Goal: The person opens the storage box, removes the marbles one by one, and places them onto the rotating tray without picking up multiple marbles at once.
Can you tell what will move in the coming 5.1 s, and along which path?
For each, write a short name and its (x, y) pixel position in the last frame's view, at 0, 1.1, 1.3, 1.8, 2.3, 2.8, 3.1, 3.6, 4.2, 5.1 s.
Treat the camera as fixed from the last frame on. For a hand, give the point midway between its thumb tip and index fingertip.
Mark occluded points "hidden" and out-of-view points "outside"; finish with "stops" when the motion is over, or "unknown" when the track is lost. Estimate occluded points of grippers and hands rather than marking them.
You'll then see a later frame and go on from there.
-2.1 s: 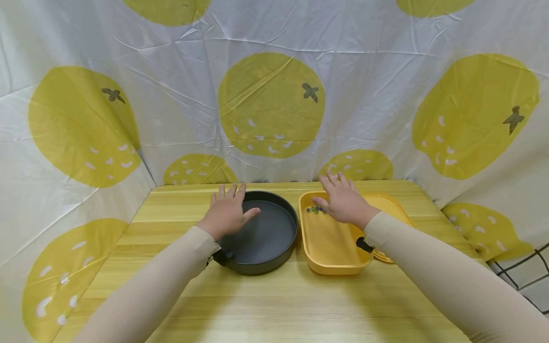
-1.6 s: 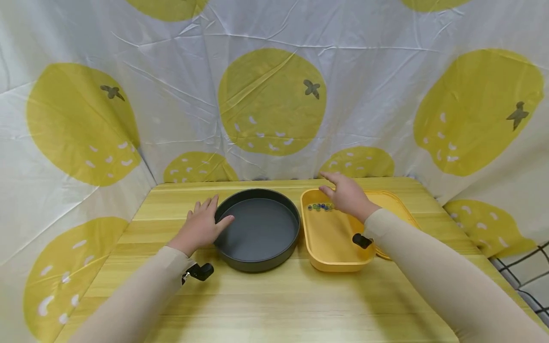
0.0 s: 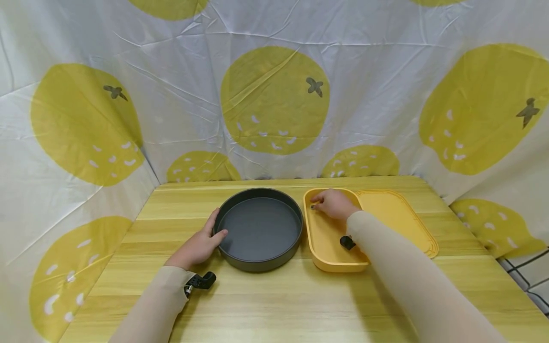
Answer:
dark blue glass marble: (313, 207) (313, 207) (313, 205) (311, 195) (302, 193) (280, 196) (263, 202) (252, 202) stops
right hand: (318, 206) (319, 211) (318, 209) (315, 197) (305, 193) (285, 197) (268, 204) (266, 204) (320, 196) (327, 207)

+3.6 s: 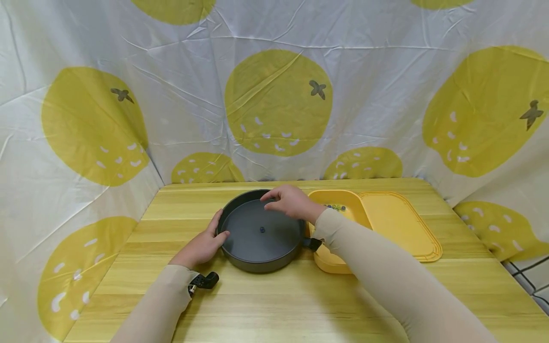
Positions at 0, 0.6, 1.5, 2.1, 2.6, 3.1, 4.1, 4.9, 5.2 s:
dark green glass marble: hidden (324, 206) (324, 207) (324, 208) (321, 210) (319, 207) (307, 192) (281, 194) (273, 196)
right hand: (269, 205) (323, 198) (329, 208) (329, 212) (326, 213) (324, 209) (312, 193) (286, 194) (278, 196)

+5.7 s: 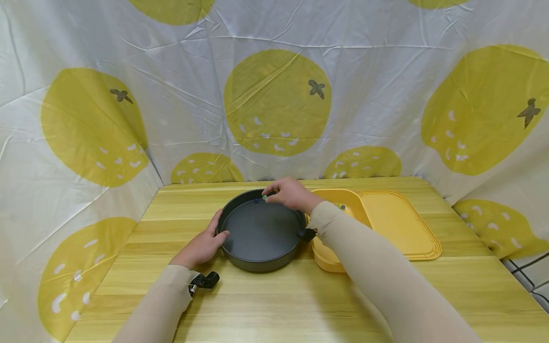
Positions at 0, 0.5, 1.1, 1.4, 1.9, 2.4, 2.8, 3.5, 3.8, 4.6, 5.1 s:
dark green glass marble: (265, 197) (244, 204) stops
bright green glass marble: (317, 207) (317, 207) (317, 207) (317, 207) (317, 207) (319, 207) (318, 208) (318, 206) (318, 203) (308, 189) (291, 186)
right hand: (269, 199) (275, 195) (314, 190) (322, 197) (326, 206) (325, 209) (324, 211) (323, 210) (322, 206) (313, 191) (297, 187)

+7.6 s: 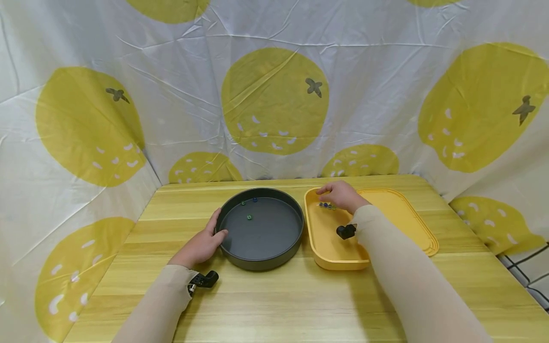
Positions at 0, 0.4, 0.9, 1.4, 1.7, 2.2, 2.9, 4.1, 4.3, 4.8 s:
grayish blue glass marble: (321, 205) (321, 205) (322, 204) (321, 205) (320, 206) (319, 205) (317, 198) (296, 185) (293, 185) (279, 188)
right hand: (323, 197) (326, 202) (328, 205) (326, 209) (326, 210) (325, 209) (322, 200) (302, 187) (298, 187) (285, 190)

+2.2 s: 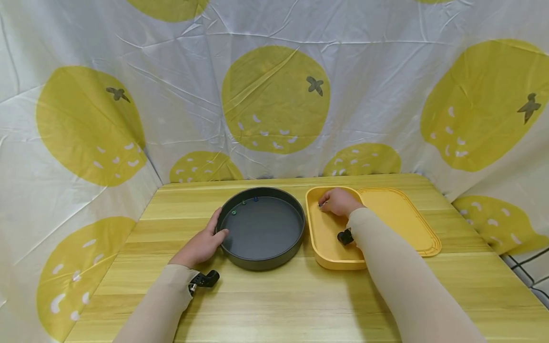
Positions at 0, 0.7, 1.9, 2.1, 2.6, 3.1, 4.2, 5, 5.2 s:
grayish blue glass marble: (320, 205) (318, 197) (297, 185) (294, 185) (279, 188) (265, 191) (242, 210) stops
right hand: (327, 208) (323, 199) (303, 186) (299, 187) (285, 189) (271, 193) (270, 193) (307, 187) (319, 190)

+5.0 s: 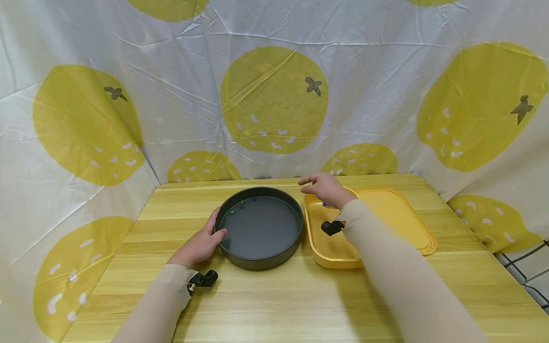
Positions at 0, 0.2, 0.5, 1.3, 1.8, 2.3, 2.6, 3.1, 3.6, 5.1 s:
bright blue glass marble: (325, 204) (325, 204) (325, 204) (325, 204) (325, 203) (324, 205) (323, 205) (321, 200) (315, 193) (287, 187)
right hand: (305, 187) (317, 189) (326, 195) (331, 204) (330, 206) (329, 208) (328, 209) (326, 202) (320, 195) (291, 189)

